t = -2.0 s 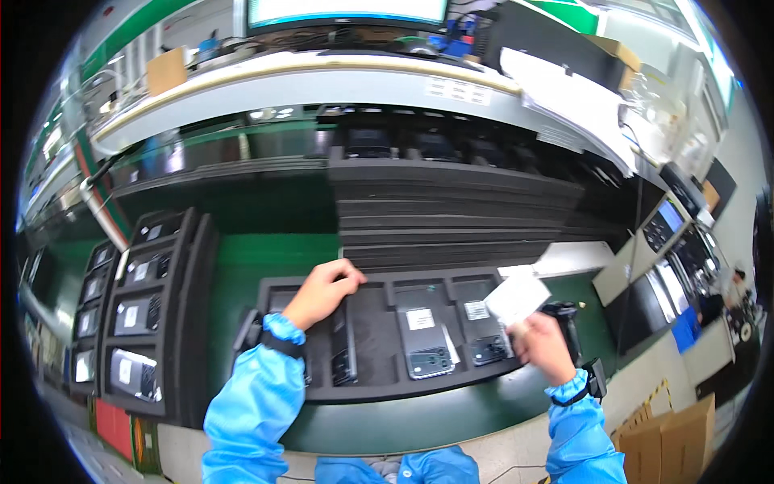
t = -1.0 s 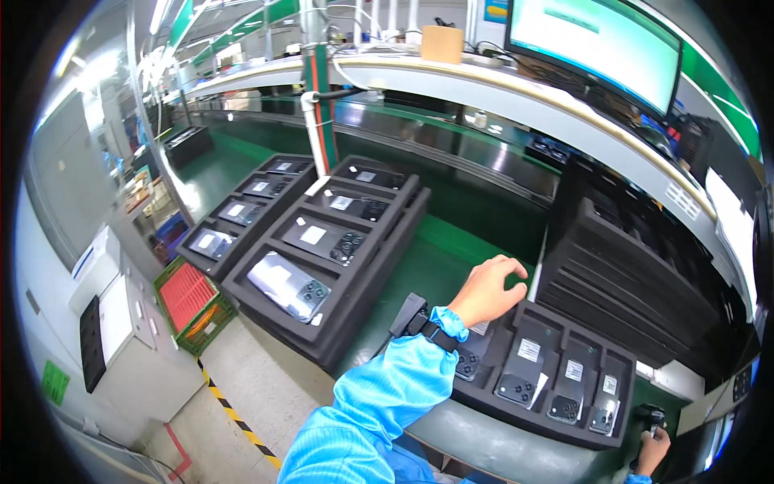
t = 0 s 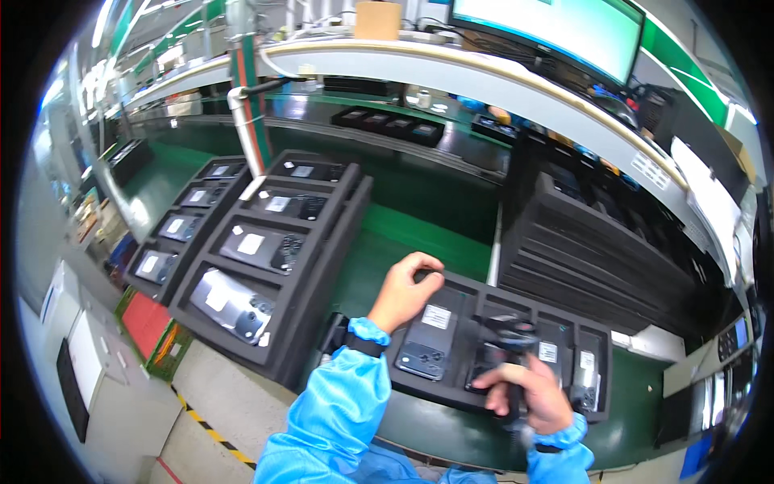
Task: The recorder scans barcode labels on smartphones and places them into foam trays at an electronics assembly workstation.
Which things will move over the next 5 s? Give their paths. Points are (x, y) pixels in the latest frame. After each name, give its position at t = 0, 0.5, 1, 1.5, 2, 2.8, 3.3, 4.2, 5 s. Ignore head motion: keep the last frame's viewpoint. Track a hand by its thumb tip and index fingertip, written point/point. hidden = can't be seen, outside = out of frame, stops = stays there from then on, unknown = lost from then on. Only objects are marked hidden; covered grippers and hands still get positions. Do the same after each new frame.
black handheld barcode scanner: (514, 361) (646, 395) (636, 397) (634, 389) (637, 385) (636, 385) (636, 383) (640, 394) (640, 394)
blue-grey smartphone with sticker: (429, 338) (443, 331) (456, 351) (450, 356) (451, 358) (454, 360) (453, 358) (437, 341) (458, 352)
white paper label: hidden hidden hidden hidden hidden hidden hidden (721, 396) (486, 367)
left hand: (440, 277)/(439, 270) (448, 277)/(457, 268) (472, 303)/(465, 288) (483, 337)/(472, 292) (479, 323)/(486, 295) (481, 325)/(474, 306) (480, 325)/(477, 303) (467, 316)/(474, 288) (481, 317)/(484, 272)
right hand: (503, 371)/(498, 358) (631, 408)/(633, 401) (626, 399)/(633, 392) (624, 395)/(631, 396) (627, 395)/(632, 396) (628, 394)/(631, 396) (627, 393)/(631, 394) (719, 389)/(713, 389) (491, 387)/(494, 395)

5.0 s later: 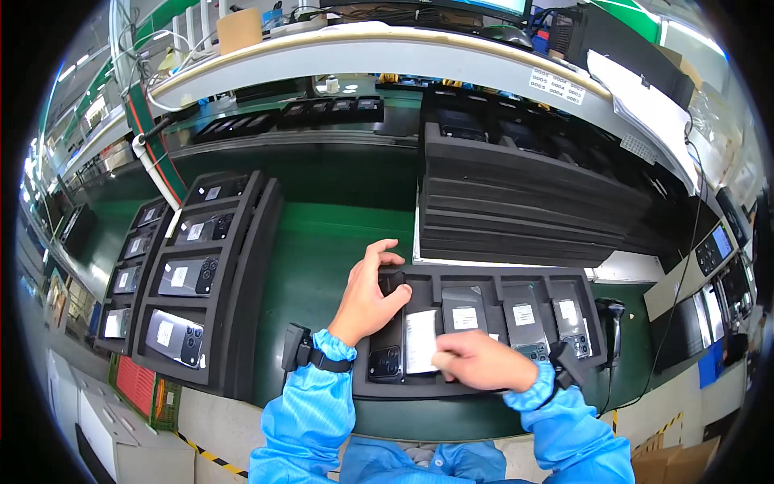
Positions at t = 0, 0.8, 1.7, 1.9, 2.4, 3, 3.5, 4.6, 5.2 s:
black handheld barcode scanner: (611, 327) (611, 327) (611, 327) (611, 327) (611, 327) (611, 327) (614, 321) (596, 315) (595, 310)
black foam tray with four phones: (481, 330) (481, 326) (559, 236) (561, 198) (549, 157) (535, 137) stops
blue-grey smartphone with sticker: (464, 317) (462, 334) (557, 238) (555, 186) (541, 133) (533, 124) stops
blue-grey smartphone with sticker: (388, 333) (394, 332) (434, 220) (462, 164) (476, 114) (467, 108) stops
dark green smartphone with sticker: hidden hidden (554, 327) (554, 327) (554, 327) (554, 327) (554, 327) (537, 332) (520, 335)
white paper label: hidden (490, 353) (588, 275) (584, 219) hidden hidden hidden hidden hidden
white paper label: (421, 341) (411, 354) (465, 259) (477, 195) hidden hidden hidden hidden hidden
left hand: (402, 290)/(392, 244) (377, 330)/(352, 273) (362, 332)/(327, 264) (411, 261)/(382, 203) (457, 150)/(430, 121) (414, 202)/(379, 169) (542, 296)/(541, 280) (527, 303)/(542, 293) (511, 305)/(524, 295)
right hand: (431, 360)/(440, 367) (583, 354)/(602, 341) (678, 280)/(670, 272) (664, 244)/(660, 241) (647, 182)/(642, 180) (639, 222)/(634, 221) (598, 326)/(596, 326) (588, 314)/(590, 318) (587, 315)/(589, 313)

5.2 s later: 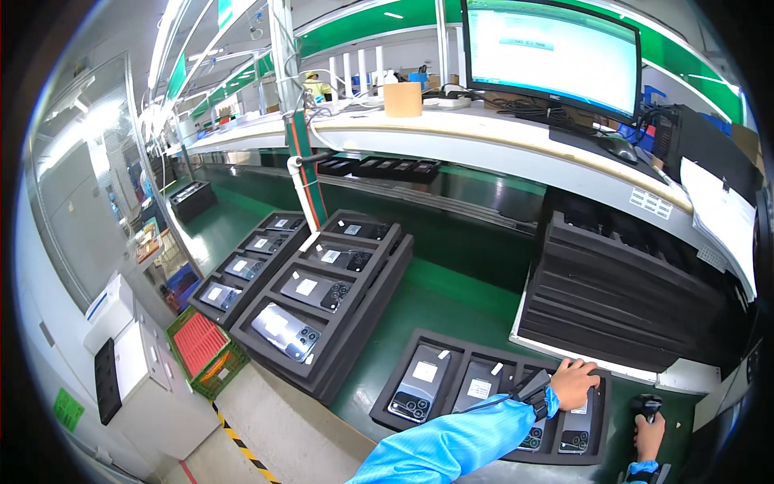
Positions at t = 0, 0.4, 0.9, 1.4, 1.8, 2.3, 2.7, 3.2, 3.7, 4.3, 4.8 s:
left hand: (578, 395)/(592, 389) (598, 388)/(595, 376) (598, 390)/(592, 379) (597, 391)/(592, 380) (597, 390)/(592, 380) (596, 392)/(591, 381) (593, 390)/(589, 378) (594, 388)/(591, 375) (604, 394)/(601, 383) (590, 390)/(588, 375) (573, 400)/(586, 372)

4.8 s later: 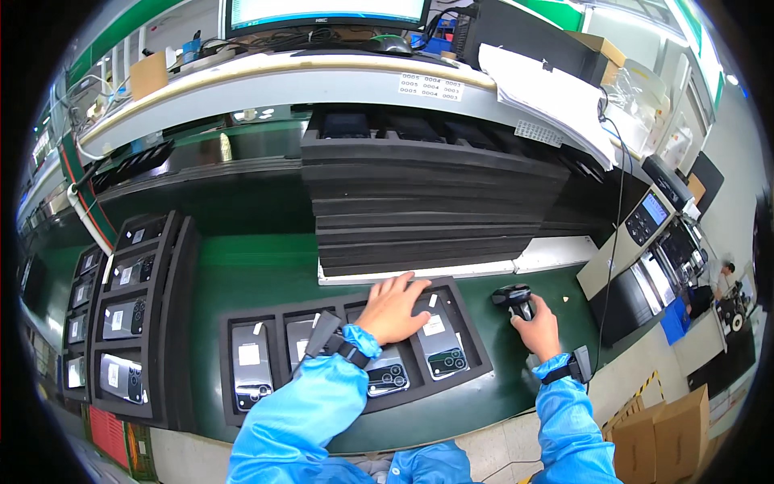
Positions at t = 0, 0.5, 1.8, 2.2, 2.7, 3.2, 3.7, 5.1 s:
black handheld barcode scanner: (516, 305) (416, 362) (512, 306) (512, 305) (511, 305) (509, 305) (510, 304) (515, 307)
dark green smartphone with sticker: (385, 364) (377, 357) (368, 352) (368, 350) (367, 351) (366, 349) (365, 347) (381, 345)
left hand: (424, 317)/(424, 285) (379, 315)/(381, 304) (379, 311)/(371, 295) (379, 312)/(361, 298) stops
right hand: (515, 320)/(533, 293) (411, 375)/(427, 327) (511, 315)/(526, 287) (510, 315)/(526, 288) (511, 316)/(527, 288) (511, 315)/(526, 287) (512, 315)/(527, 286) (506, 315)/(532, 285)

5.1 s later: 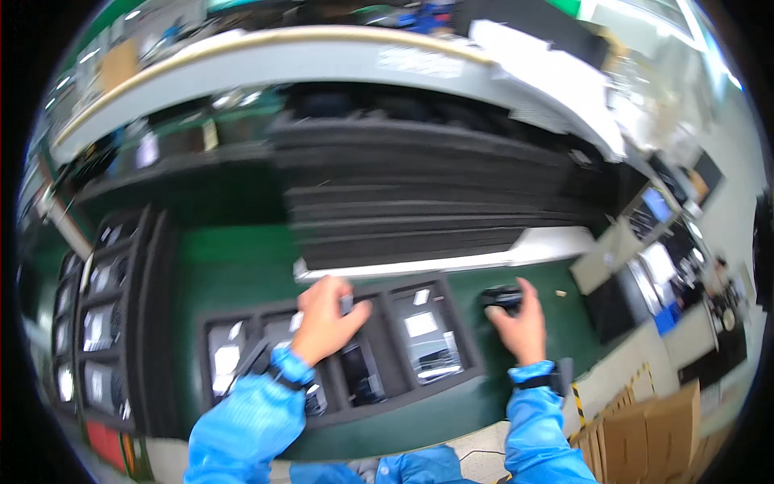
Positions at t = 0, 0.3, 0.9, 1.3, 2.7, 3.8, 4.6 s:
black handheld barcode scanner: (503, 304) (503, 316) (503, 316) (503, 316) (345, 380) (509, 291) (514, 290)
dark green smartphone with sticker: (357, 361) (343, 358) (338, 357) (348, 356) (355, 356) stops
white paper label: hidden (650, 259) (619, 278) (385, 364) hidden hidden hidden
left hand: (360, 307)/(339, 298) (340, 310)/(324, 298) (336, 308)/(321, 299) (356, 304)/(342, 296) (288, 308)/(287, 306) (314, 326)/(300, 321) (308, 313)/(295, 308)
right hand: (493, 309)/(520, 277) (610, 255)/(614, 255) (603, 274)/(597, 275) (404, 379)/(412, 387) (353, 388)/(349, 372) (505, 298)/(508, 298) (504, 291)/(507, 296)

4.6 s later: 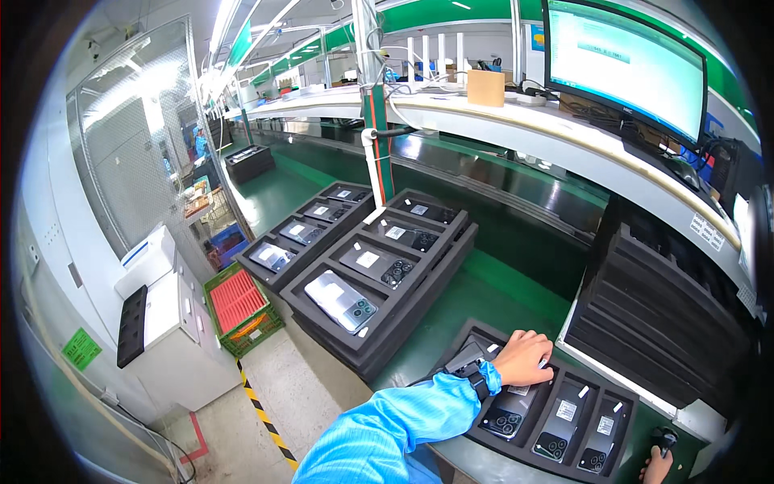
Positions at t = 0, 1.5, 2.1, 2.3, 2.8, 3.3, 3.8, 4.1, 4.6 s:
white paper label: hidden hidden hidden hidden hidden hidden (649, 427) (517, 417) (522, 426)
left hand: (546, 372)/(540, 362) (547, 371)/(538, 360) (546, 370)/(537, 359) (544, 371)/(536, 359) (526, 364)/(526, 351) (527, 361)/(520, 351) (531, 364)/(526, 355) (538, 364)/(530, 355) (544, 373)/(547, 350)

